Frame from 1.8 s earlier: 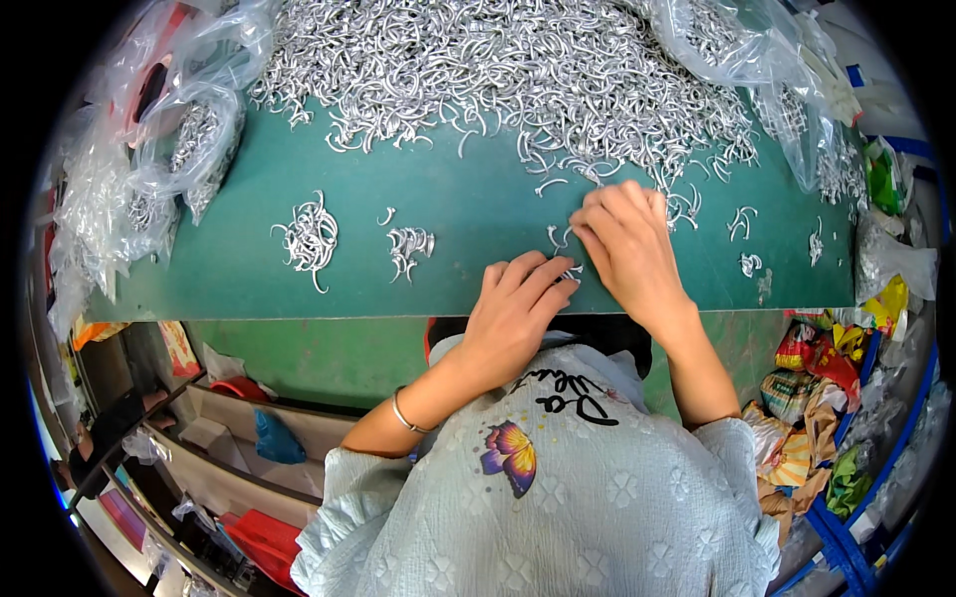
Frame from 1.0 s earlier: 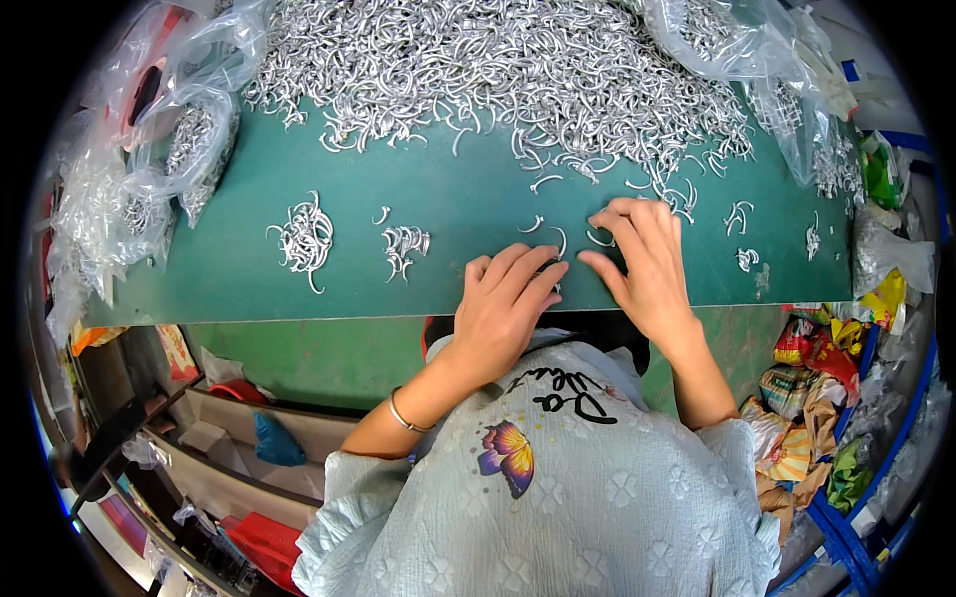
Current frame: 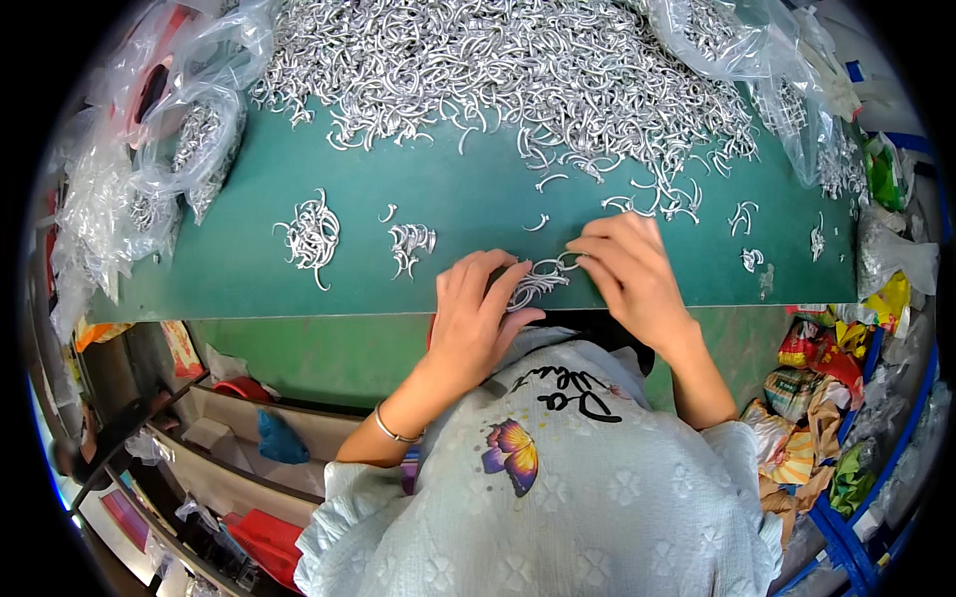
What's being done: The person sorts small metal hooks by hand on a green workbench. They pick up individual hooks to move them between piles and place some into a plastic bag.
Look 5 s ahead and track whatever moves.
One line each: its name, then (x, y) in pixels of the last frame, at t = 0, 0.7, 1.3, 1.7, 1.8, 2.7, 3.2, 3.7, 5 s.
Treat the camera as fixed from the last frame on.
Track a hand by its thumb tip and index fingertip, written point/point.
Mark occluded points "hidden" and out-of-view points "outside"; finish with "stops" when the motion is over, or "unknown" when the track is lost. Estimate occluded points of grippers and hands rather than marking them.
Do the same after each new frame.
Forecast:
small bunch of silver hooks: (536, 282) (543, 268) (549, 257) (519, 269) stops
left hand: (535, 314)/(528, 265) (550, 296)/(577, 271) (544, 292)/(554, 270) (591, 277)/(610, 247) (593, 274)/(614, 245) (604, 310)/(621, 288) (605, 314)/(624, 291) (608, 316)/(625, 293) (610, 307)/(626, 289)
right hand: (578, 268)/(579, 251) (566, 197)/(572, 187) (627, 242)/(638, 230) (629, 256)/(633, 249) (638, 268)/(642, 257) (580, 238)/(582, 225) (635, 185)/(642, 178) (607, 182)/(607, 166) (627, 268)/(629, 260)

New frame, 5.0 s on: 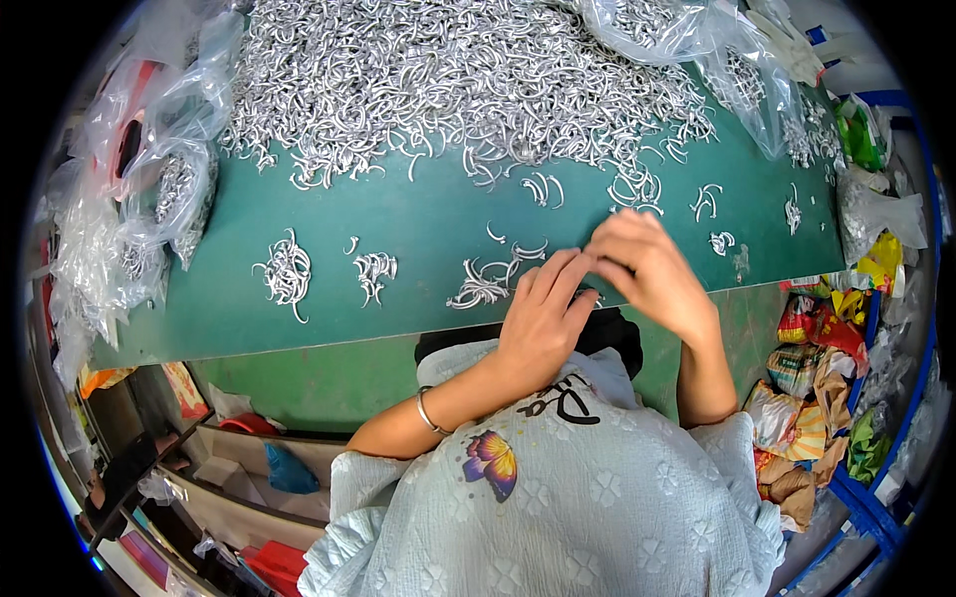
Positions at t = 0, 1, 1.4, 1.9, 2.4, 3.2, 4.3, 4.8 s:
right hand: (592, 269)/(593, 260) (548, 190)/(555, 183) (559, 199)/(549, 185) (573, 236)/(578, 227) (544, 237)/(546, 221) (531, 206)/(538, 188) (392, 271)/(394, 253) (589, 218)/(583, 200)

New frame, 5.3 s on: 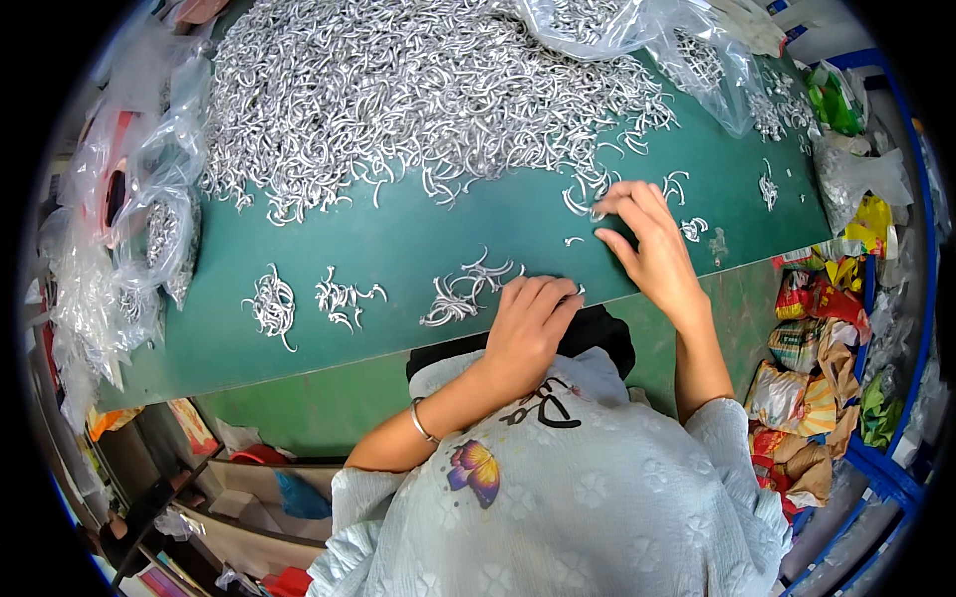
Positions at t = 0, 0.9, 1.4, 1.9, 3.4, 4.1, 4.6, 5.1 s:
short silver hook: (572, 240) (572, 240) (567, 240) (561, 239) (699, 215) hidden hidden hidden
curved silver hook: hidden hidden hidden hidden (675, 173) (649, 179) stops
right hand: (601, 233)/(602, 208) (598, 214)/(601, 202) (551, 219)/(553, 209) (559, 226)/(562, 220) (707, 223)/(711, 220) (641, 211)/(659, 183) (634, 229)/(637, 196) (650, 207)/(653, 202)

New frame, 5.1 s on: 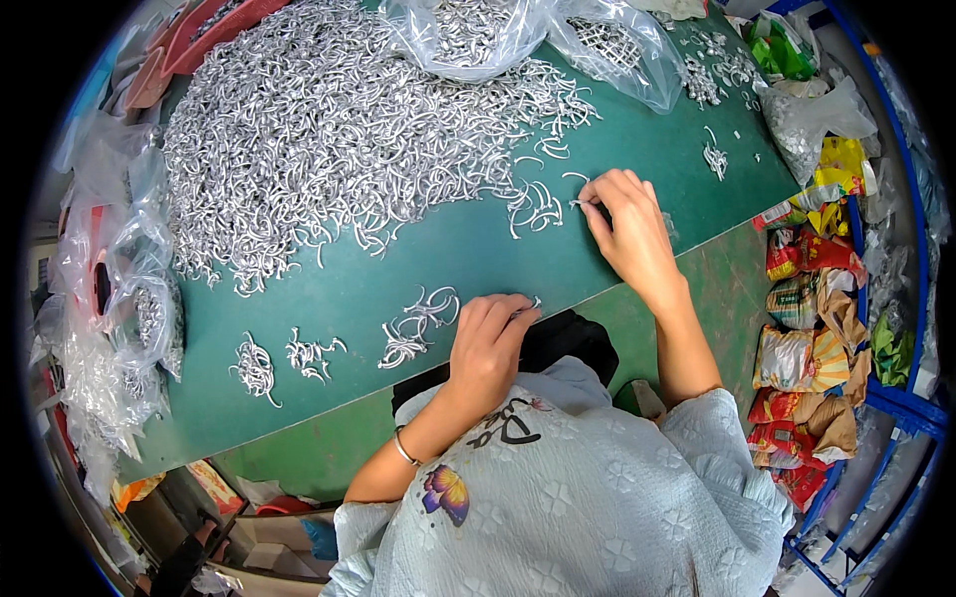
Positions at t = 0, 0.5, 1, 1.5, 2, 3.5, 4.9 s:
left hand: (516, 330)/(534, 311) (521, 320)/(529, 286) (518, 324)/(538, 295) (521, 321)/(543, 290) (523, 320)/(544, 284) (517, 323)/(538, 292) (519, 316)/(536, 298)
right hand: (587, 208)/(589, 203) (558, 254)/(558, 244) (582, 217)/(584, 212) (570, 179)/(578, 175) (561, 243)/(558, 225) (553, 220)/(548, 213) (642, 171)/(636, 168)

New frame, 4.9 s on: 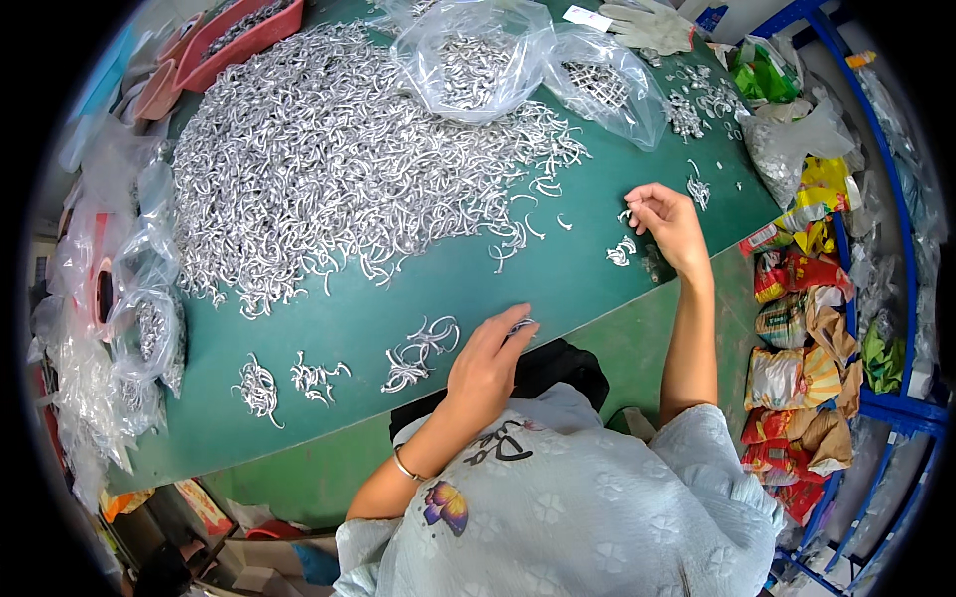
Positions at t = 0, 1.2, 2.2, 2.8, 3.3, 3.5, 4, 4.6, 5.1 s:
long silver hook: hidden (557, 258) (287, 331) hidden hidden hidden hidden hidden hidden
left hand: (514, 345)/(530, 327) (528, 371)/(533, 342) (526, 391)/(531, 365) (509, 389)/(522, 362) (514, 356)/(513, 325) (514, 343)/(519, 308) (518, 339)/(529, 317) stops
right hand: (629, 205)/(623, 202) (544, 262)/(541, 255) (286, 343)/(279, 341) (413, 302)/(397, 281) (589, 254)/(586, 234) (534, 251)/(529, 223) (568, 197)/(567, 189) (544, 226)/(556, 226) (533, 253)/(530, 240)

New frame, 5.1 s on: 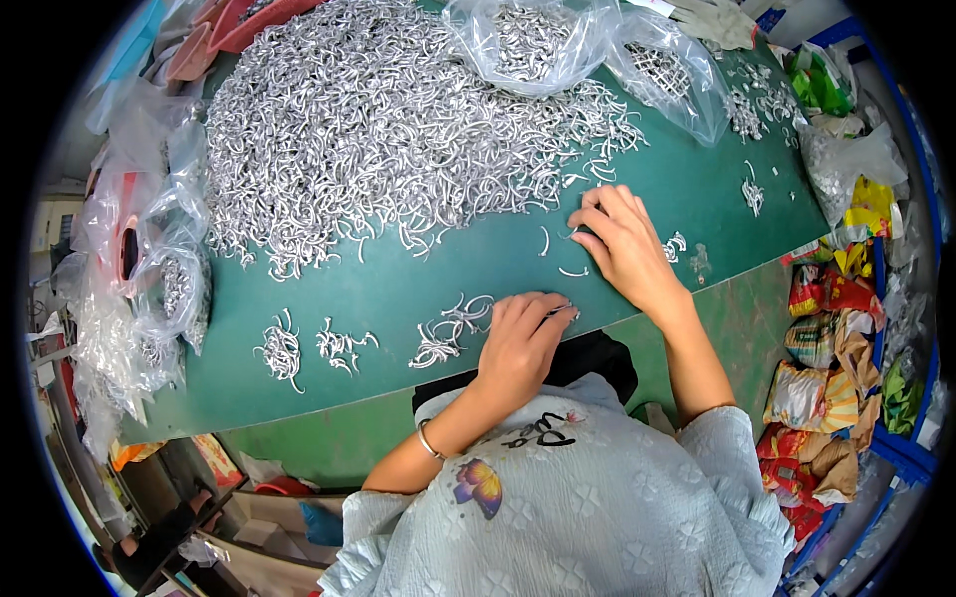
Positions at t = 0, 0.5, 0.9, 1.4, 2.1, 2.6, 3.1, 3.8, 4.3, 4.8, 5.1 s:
curved silver hook: (545, 240) (545, 240) (545, 240) (545, 240) (545, 240) (545, 240) (545, 240) (528, 226) (553, 271) stops
tangled clump of silver hooks: hidden hidden hidden hidden hidden hidden hidden hidden (536, 186) (624, 152) hidden
right hand: (579, 238)/(577, 224) (586, 268)/(587, 250) (609, 222)/(612, 200) (597, 179)/(602, 154) (598, 226)/(606, 220) (584, 220)/(578, 187) (599, 193)/(594, 164) (544, 226)/(537, 195) (534, 228)/(529, 185) (628, 138)/(611, 129) (561, 238)/(555, 173)

